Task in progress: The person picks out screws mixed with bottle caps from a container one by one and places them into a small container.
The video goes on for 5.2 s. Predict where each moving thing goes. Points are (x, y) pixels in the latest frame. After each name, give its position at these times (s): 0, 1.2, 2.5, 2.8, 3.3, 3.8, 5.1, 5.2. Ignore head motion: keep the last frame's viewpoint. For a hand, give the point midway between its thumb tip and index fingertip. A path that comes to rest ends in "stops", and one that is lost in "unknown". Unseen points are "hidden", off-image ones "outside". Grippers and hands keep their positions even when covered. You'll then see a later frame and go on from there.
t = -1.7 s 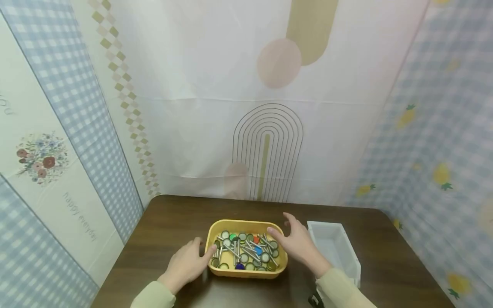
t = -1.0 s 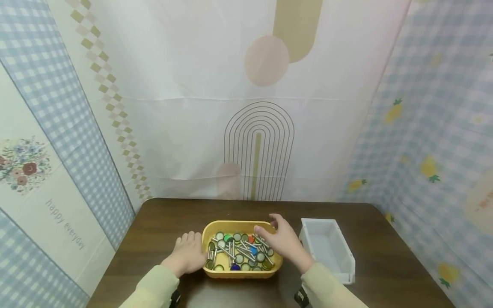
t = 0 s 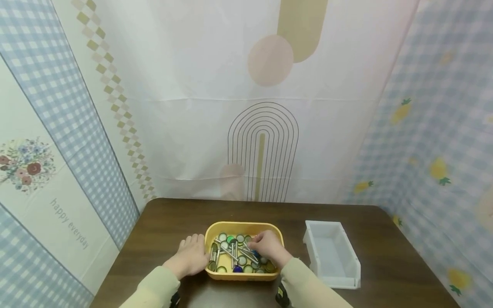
long silver screw: hidden (246, 251) (255, 243) (261, 241) (287, 236) (311, 238) (318, 251) (318, 252)
right hand: (251, 246) (244, 250) (255, 243) (261, 239) (287, 233) (311, 234) (323, 252) (324, 252)

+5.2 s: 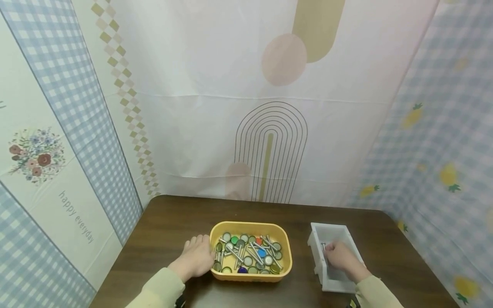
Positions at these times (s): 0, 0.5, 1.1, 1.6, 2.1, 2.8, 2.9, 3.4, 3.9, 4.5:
long silver screw: hidden hidden hidden hidden hidden hidden hidden (260, 247) (261, 244) (264, 236)
right hand: (329, 255) (329, 250) (312, 225) (269, 231) (260, 243) (260, 246) (260, 246) (259, 246) (262, 243) (264, 233)

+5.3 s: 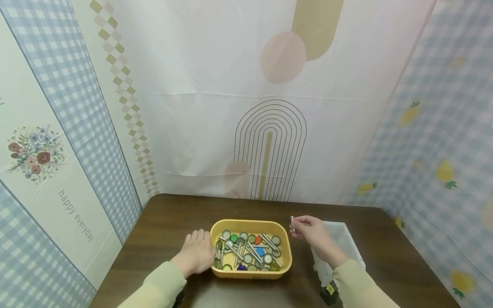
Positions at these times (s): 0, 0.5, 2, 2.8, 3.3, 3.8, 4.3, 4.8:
long silver screw: (292, 226) (318, 229) hidden hidden (323, 255) stops
right hand: (294, 222) (319, 225) (324, 235) (268, 238) (264, 243) (269, 241) (268, 237) (266, 241)

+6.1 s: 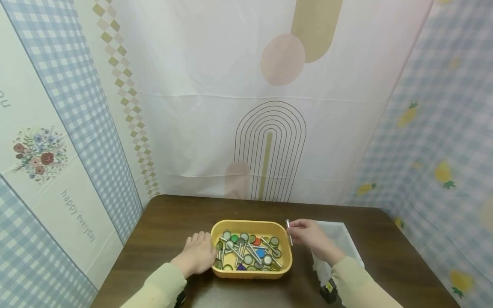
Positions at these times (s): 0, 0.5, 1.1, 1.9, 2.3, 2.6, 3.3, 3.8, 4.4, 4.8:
long silver screw: (290, 233) (312, 229) (325, 238) (327, 253) (326, 256) stops
right hand: (289, 228) (312, 224) (325, 234) (332, 252) (333, 253) (335, 249) (302, 221) (283, 226) (268, 239) (270, 240)

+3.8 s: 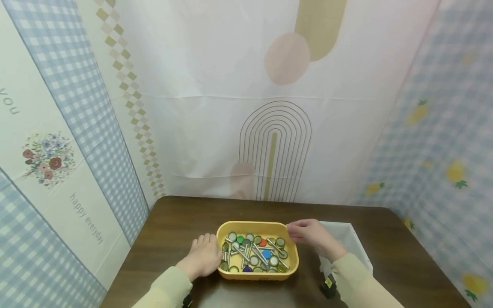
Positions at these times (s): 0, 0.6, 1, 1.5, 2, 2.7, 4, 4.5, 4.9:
long silver screw: (276, 247) (276, 247) (276, 247) (274, 247) (273, 246) (270, 243) (277, 241) (289, 236) (305, 232)
right hand: (290, 226) (274, 240) (276, 241) (276, 241) (274, 239) (269, 240) (276, 236) (288, 231) (304, 226)

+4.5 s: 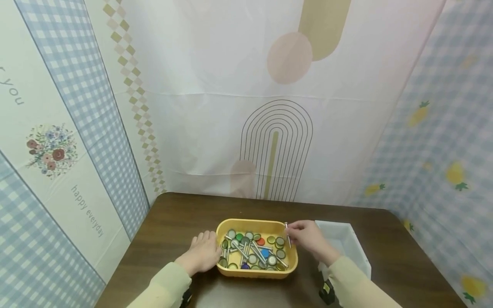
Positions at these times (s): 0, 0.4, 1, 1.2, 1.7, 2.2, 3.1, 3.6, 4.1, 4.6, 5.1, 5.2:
long silver screw: (288, 235) (304, 232) (329, 231) (331, 241) (331, 252) (331, 254) (331, 257) stops
right hand: (287, 230) (303, 226) (329, 226) (331, 236) (333, 250) (333, 252) (304, 224) (261, 246) (261, 247) stops

